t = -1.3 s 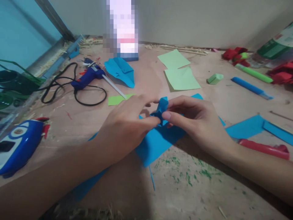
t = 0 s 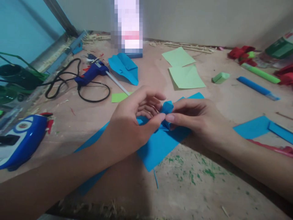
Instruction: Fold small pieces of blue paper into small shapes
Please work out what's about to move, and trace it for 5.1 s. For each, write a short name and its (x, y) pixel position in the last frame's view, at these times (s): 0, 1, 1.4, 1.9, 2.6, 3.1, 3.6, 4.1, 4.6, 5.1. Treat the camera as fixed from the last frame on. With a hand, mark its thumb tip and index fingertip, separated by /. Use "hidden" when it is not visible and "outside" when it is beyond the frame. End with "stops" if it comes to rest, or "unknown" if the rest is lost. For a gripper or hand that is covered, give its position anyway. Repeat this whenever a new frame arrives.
small folded blue paper piece: (167, 114) (164, 116) (164, 116) (170, 111) (173, 115) (173, 113) (172, 113) (169, 118) (167, 116) (158, 120)
left hand: (165, 114)/(166, 100) (159, 120)/(170, 109) (164, 120)/(170, 102) (166, 119)/(167, 111) (171, 124)/(171, 116) (174, 125)/(171, 116) (171, 123)/(172, 112) (169, 118)/(167, 115) (166, 115)/(163, 114) (159, 122)/(160, 123)
right hand: (163, 116)/(167, 116) (165, 120)/(161, 126) (167, 119)/(167, 130) (168, 114)/(170, 119) (174, 117)/(171, 121) (174, 118)/(172, 123) (173, 118)/(172, 125) (170, 118)/(169, 124) (168, 113)/(168, 120) (163, 121)/(162, 125)

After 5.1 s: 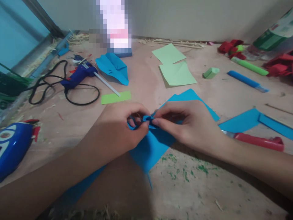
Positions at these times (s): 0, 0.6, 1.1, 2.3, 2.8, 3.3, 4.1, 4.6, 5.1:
small folded blue paper piece: (149, 119) (153, 117) (149, 119) (153, 128) (152, 120) (148, 117) (148, 116) (149, 122) (154, 118)
left hand: (149, 122)/(151, 122) (146, 114)/(151, 116) (144, 113)/(146, 119) (150, 123)/(150, 129) (147, 115)/(156, 116) (151, 112)/(150, 113) (149, 113)/(146, 105) (146, 119)/(157, 105) (151, 117)/(154, 111)
right hand: (154, 120)/(153, 124) (156, 109)/(154, 107) (153, 116)/(148, 112) (152, 132)/(143, 123) (157, 129)/(150, 116) (156, 129)/(148, 116) (155, 124)/(146, 115) (155, 123)/(150, 122) (157, 117)/(156, 119)

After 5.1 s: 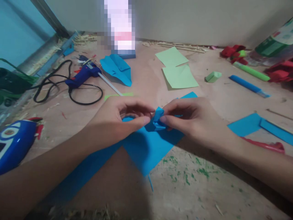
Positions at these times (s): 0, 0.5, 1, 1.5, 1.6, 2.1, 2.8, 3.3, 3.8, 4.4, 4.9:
small folded blue paper piece: (157, 120) (161, 120) (162, 128) (161, 121) (162, 122) (160, 125) (158, 126) (156, 123) (158, 122) (157, 124) (157, 120)
left hand: (154, 119)/(156, 113) (159, 126)/(158, 121) (159, 134)/(155, 128) (158, 128)/(153, 122) (159, 126)/(155, 118) (157, 123)/(159, 121) (155, 121)/(155, 125) (157, 127)/(156, 118) (154, 124)/(155, 125) (155, 126)/(154, 128) (157, 125)/(158, 119)
right hand: (160, 119)/(158, 121) (156, 121)/(158, 120) (155, 127)/(156, 128) (158, 122)/(161, 118) (159, 120)/(162, 118) (161, 121)/(162, 122) (156, 122)/(157, 122) (159, 120)/(155, 120) (163, 119)/(156, 121) (163, 121)/(155, 124) (161, 116)/(160, 120)

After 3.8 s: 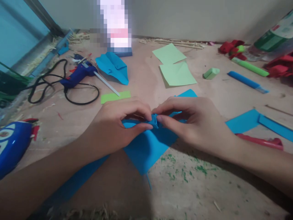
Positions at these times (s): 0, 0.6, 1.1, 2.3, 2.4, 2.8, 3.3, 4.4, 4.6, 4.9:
small folded blue paper piece: (154, 120) (154, 122) (154, 119) (154, 119) (155, 120) (155, 121) (155, 122) (151, 114) (149, 117) (151, 115)
left hand: (150, 123)/(152, 123) (152, 124)/(151, 127) (154, 123)/(155, 118) (149, 123)/(154, 116) (150, 124)/(156, 115) (151, 124)/(156, 117) (154, 125)/(154, 123) (150, 117)/(156, 106) (148, 118)/(160, 105) (145, 118)/(159, 104)
right hand: (160, 117)/(152, 120) (160, 119)/(152, 122) (158, 114)/(156, 118) (160, 117)/(156, 125) (161, 117)/(157, 125) (162, 118)/(161, 130) (160, 122)/(157, 132) (156, 123)/(152, 123) (155, 122)/(154, 129) (152, 122)/(151, 127)

